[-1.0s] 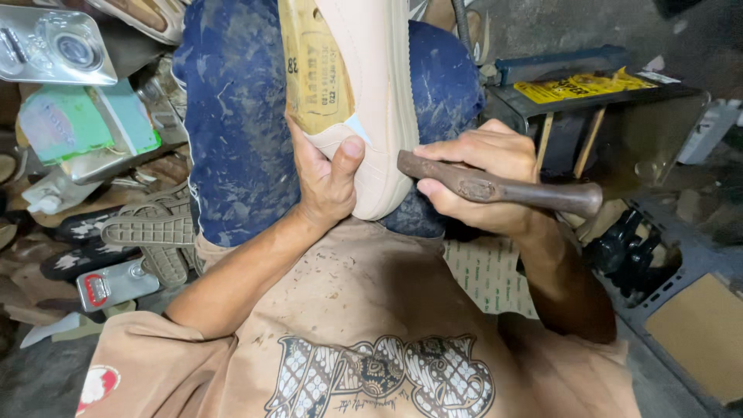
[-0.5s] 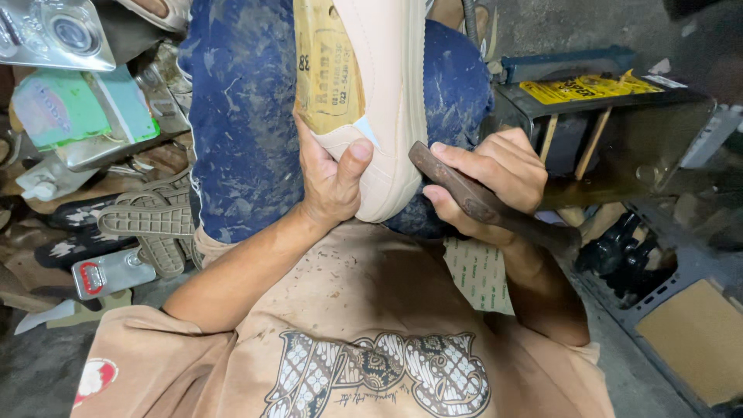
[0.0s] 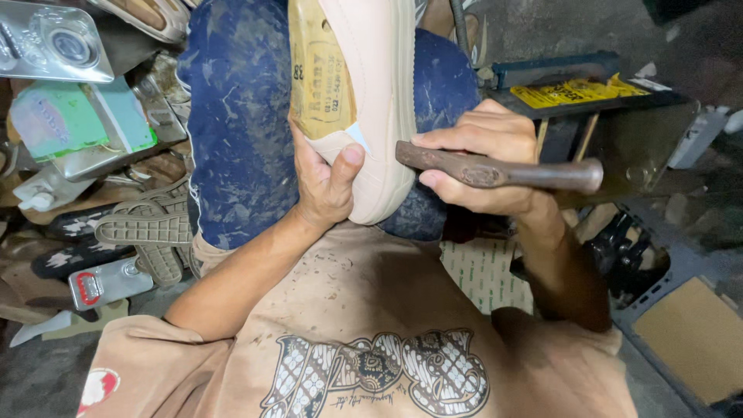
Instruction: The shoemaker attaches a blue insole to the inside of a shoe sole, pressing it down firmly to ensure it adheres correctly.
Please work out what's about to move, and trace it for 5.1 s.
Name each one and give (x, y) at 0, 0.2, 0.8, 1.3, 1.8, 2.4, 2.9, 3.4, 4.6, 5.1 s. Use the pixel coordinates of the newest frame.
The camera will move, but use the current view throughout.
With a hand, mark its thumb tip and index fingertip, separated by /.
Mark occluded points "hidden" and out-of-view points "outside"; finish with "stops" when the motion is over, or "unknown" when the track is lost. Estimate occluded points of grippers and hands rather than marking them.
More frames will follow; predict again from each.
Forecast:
pale pink shoe on a yellow last: (358, 99) (361, 102) (387, 150) (376, 156) (371, 157) (372, 157) (369, 158) (373, 151) (370, 157) (370, 175)
rusty cobbler's hammer: (490, 172) (483, 181) (521, 192) (463, 224) (492, 200) (486, 192) (505, 159) (490, 181) (520, 164) (587, 114)
left hand: (354, 156)/(313, 93) (353, 158)/(313, 95) (362, 187)/(317, 95) (368, 130)/(343, 66) (367, 131)/(344, 69) (371, 140)/(345, 75) (369, 150)/(346, 77) (371, 152)/(347, 82) (373, 168)/(350, 89) (376, 186)/(360, 100)
right hand: (421, 177)/(421, 147) (423, 173)/(429, 138) (456, 196)/(451, 159) (414, 201)/(423, 175) (430, 193)/(434, 159) (426, 180)/(431, 150) (433, 162)/(434, 140) (431, 165)/(442, 134) (451, 155)/(457, 117) (501, 163)/(487, 115)

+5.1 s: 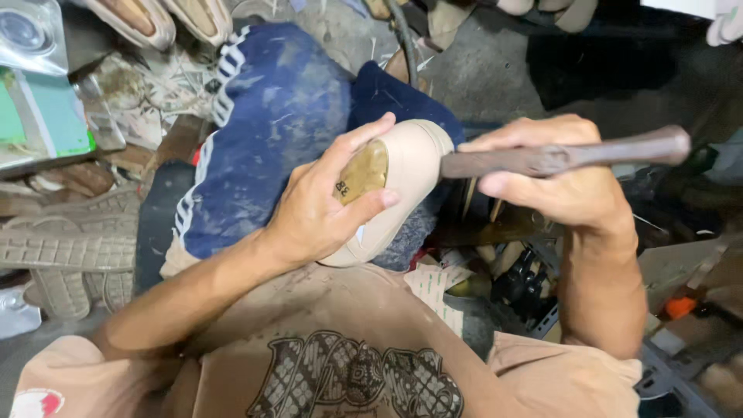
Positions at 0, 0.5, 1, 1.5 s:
pale pink shoe on a yellow last: (389, 188) (431, 175) (434, 166) (422, 187)
rusty cobbler's hammer: (555, 158) (508, 262) (508, 253) (537, 222)
left hand: (394, 198)/(387, 125) (436, 143)/(413, 149) (437, 140)/(409, 151) (417, 173)/(403, 177)
right hand: (494, 187)/(480, 151) (474, 236)/(495, 201) (471, 215)/(491, 195) (471, 219)/(471, 196)

